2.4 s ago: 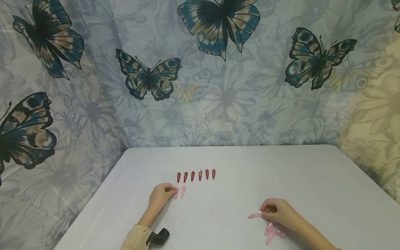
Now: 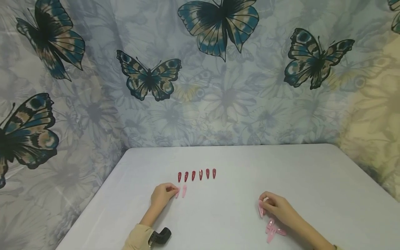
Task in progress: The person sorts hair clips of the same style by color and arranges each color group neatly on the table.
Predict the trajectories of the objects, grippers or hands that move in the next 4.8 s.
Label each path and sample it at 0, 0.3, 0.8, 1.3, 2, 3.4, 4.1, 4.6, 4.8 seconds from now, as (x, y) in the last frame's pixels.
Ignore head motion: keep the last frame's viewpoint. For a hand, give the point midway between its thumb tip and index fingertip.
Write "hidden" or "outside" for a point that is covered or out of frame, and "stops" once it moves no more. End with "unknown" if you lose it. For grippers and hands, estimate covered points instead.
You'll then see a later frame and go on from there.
pink snap hair clip: (261, 210) (261, 208) (255, 195) (250, 186) (218, 192) (193, 189) stops
right hand: (266, 204) (266, 202) (260, 192) (255, 188) (224, 188) (200, 186) stops

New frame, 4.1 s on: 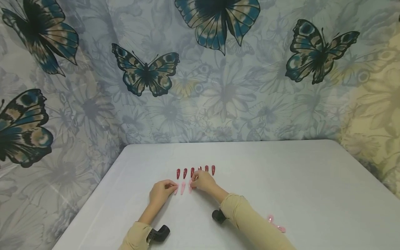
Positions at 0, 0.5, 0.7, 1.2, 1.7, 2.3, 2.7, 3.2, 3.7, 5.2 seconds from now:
right hand: (198, 185) (198, 185) (198, 185) (198, 184) (202, 174) (216, 155) (231, 153) (249, 176) (264, 197) (277, 211)

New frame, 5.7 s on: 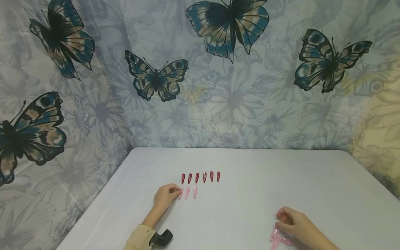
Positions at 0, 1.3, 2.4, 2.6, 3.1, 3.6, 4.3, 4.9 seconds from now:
pink snap hair clip: (274, 233) (273, 234) (273, 219) (273, 218) (276, 222) (276, 223) (274, 223) (267, 215)
right hand: (283, 223) (281, 230) (282, 220) (282, 220) (281, 217) (281, 217) (280, 217) (275, 212)

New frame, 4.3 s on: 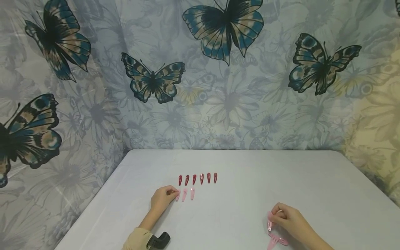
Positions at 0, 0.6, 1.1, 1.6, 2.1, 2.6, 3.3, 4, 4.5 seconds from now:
pink snap hair clip: (270, 222) (264, 215) (253, 211) (238, 200) (226, 193) (215, 192) (202, 193) stops
right hand: (276, 217) (271, 212) (258, 208) (245, 197) (232, 190) (222, 189) (209, 191) stops

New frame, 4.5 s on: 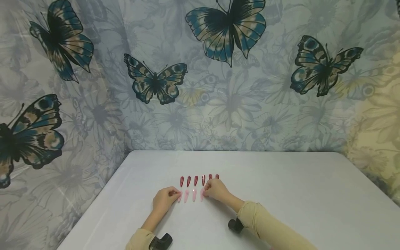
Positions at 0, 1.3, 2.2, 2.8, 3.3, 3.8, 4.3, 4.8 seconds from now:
right hand: (210, 193) (210, 193) (223, 167) (245, 177) (274, 197) (285, 220) (283, 225) (283, 231)

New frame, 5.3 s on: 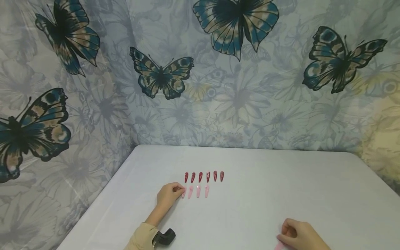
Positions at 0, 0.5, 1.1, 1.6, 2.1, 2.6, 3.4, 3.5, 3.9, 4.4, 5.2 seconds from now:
pink snap hair clip: (281, 245) (278, 244) (277, 245) (274, 247) (273, 242) (278, 241) (279, 236) (278, 237) (279, 233) (264, 230) (241, 208)
right hand: (288, 238) (287, 240) (284, 245) (284, 249) (283, 241) (282, 233) (286, 231) (285, 231) (285, 227) (270, 223) (248, 204)

